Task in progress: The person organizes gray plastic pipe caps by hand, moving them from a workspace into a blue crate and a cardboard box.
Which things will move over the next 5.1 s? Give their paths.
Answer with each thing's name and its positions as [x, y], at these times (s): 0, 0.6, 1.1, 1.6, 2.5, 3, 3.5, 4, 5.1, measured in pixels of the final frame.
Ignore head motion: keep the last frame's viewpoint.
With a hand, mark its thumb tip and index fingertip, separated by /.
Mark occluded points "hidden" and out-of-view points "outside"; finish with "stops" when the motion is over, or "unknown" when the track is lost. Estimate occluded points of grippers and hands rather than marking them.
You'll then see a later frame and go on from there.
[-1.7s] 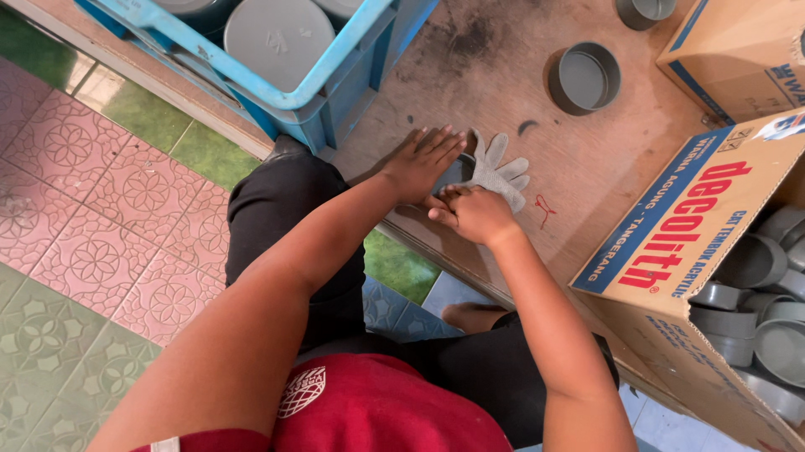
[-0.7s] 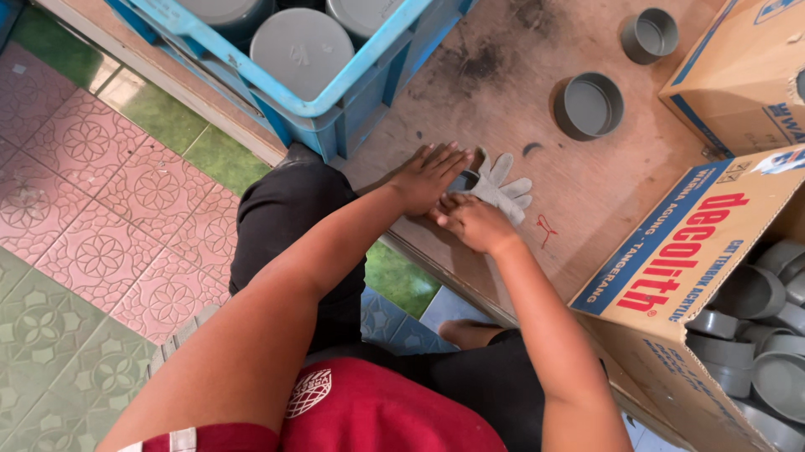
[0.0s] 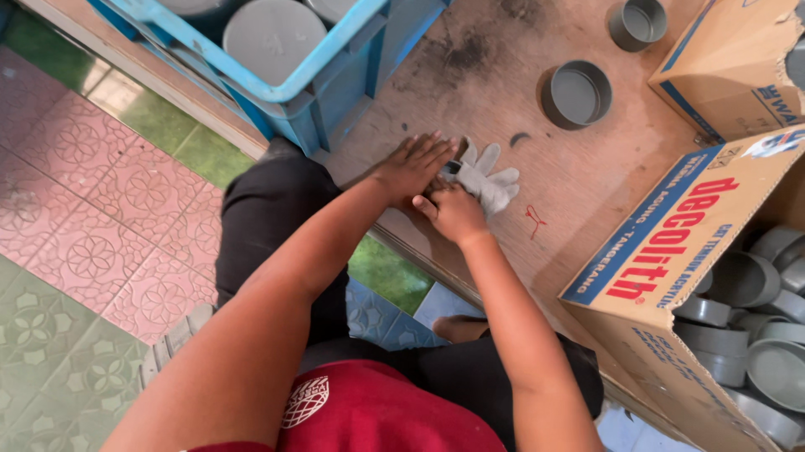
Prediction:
left hand: [432, 192]/[454, 150] [426, 201]/[453, 149] [427, 193]/[455, 149] [430, 214]/[452, 148] [437, 211]/[453, 149] [434, 190]/[455, 148] [431, 183]/[455, 149] [431, 188]/[457, 148] [431, 215]/[454, 149]
right hand: [410, 196]/[426, 199] [410, 195]/[424, 187] [415, 209]/[432, 182] [413, 221]/[426, 194] [414, 206]/[428, 191] [407, 197]/[424, 197] [409, 193]/[443, 175] [415, 192]/[422, 205] [412, 211]/[429, 188]

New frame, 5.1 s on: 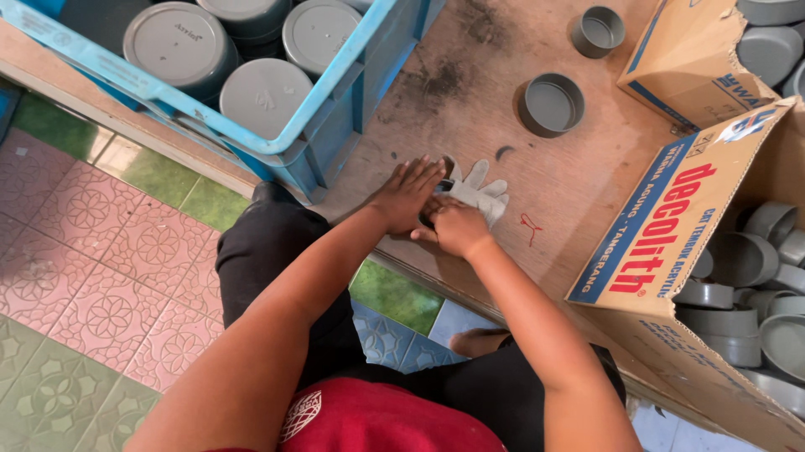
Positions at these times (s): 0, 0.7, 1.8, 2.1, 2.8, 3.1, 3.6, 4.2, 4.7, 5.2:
left hand: [429, 235]/[442, 171] [426, 229]/[441, 171] [424, 225]/[444, 171] [423, 224]/[444, 169] [423, 217]/[445, 169] [423, 225]/[446, 169] [422, 225]/[442, 164] [421, 229]/[443, 167] [427, 212]/[445, 168] [438, 235]/[442, 170]
right hand: [410, 233]/[424, 210] [405, 221]/[423, 206] [405, 221]/[429, 237] [406, 228]/[425, 229] [404, 221]/[425, 206] [403, 217]/[426, 207] [402, 221]/[425, 212] [408, 214]/[434, 205] [412, 223]/[432, 195] [422, 238]/[451, 220]

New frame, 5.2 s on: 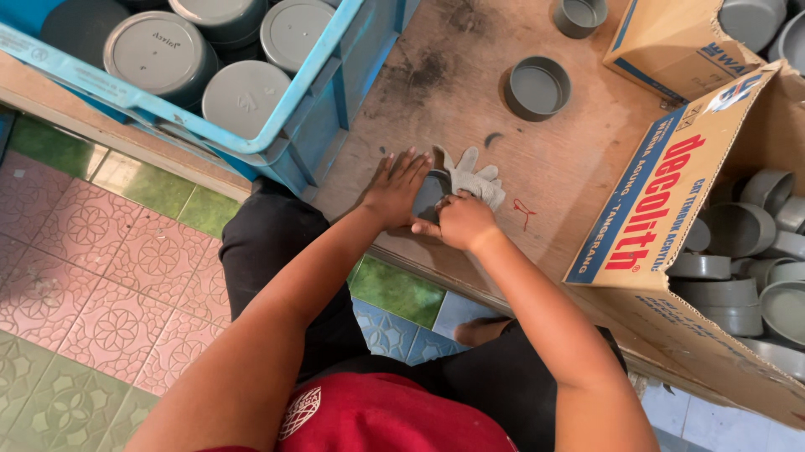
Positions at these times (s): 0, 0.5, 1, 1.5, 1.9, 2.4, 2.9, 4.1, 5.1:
white knit work glove: [473, 181] [482, 171] [480, 176] [483, 176] [480, 175] [490, 184] [490, 179] [481, 177] [474, 193]
left hand: [430, 225]/[429, 161] [436, 228]/[429, 161] [432, 233]/[429, 162] [426, 234]/[429, 162] [425, 233]/[438, 155] [411, 207]/[451, 147] [435, 232]/[446, 153] [439, 224]/[430, 173] [437, 224]/[429, 172]
right hand: [413, 230]/[443, 210] [446, 194]/[456, 166] [419, 228]/[430, 165] [426, 237]/[442, 156] [424, 237]/[441, 161] [424, 224]/[448, 154] [469, 135]/[453, 153] [444, 223]/[442, 182] [416, 247]/[438, 198]

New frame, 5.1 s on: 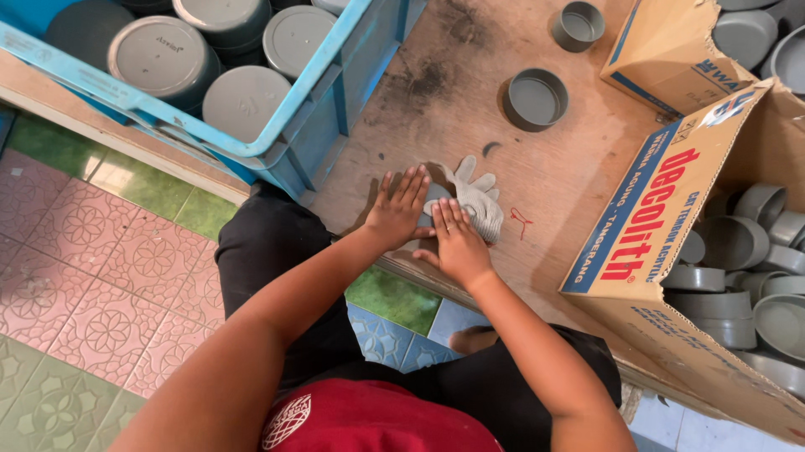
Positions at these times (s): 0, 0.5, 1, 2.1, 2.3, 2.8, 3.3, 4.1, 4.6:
right hand: [413, 255]/[435, 206] [410, 244]/[431, 194] [410, 238]/[428, 194] [407, 254]/[426, 209] [408, 229]/[431, 190] [400, 247]/[426, 202] [405, 251]/[425, 210] stops

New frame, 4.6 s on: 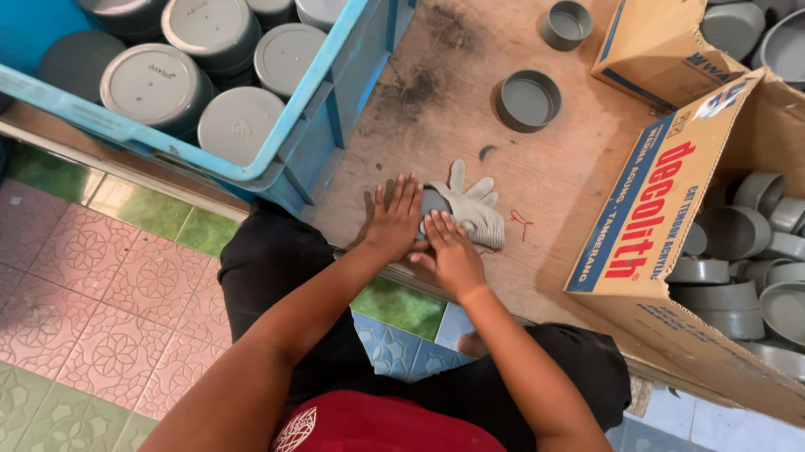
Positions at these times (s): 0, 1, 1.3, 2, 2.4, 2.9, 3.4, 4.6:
right hand: [410, 258]/[427, 218] [411, 225]/[433, 190] [405, 246]/[426, 208] [405, 241]/[429, 203] [408, 219]/[431, 187] [404, 224]/[433, 190] [404, 235]/[426, 200] [404, 212]/[429, 184]

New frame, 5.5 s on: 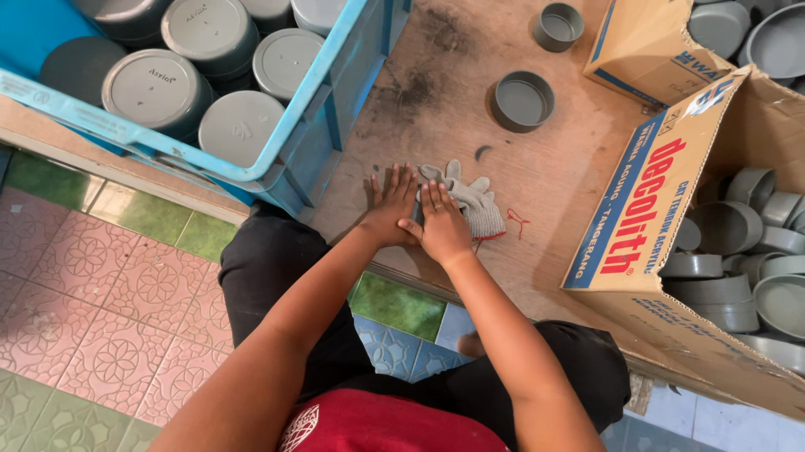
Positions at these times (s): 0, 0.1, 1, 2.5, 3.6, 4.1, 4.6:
right hand: [400, 223]/[426, 187] [397, 228]/[424, 191] [398, 226]/[425, 193] [393, 232]/[418, 193] [395, 251]/[419, 209] [390, 230]/[417, 192] [392, 244]/[417, 204]

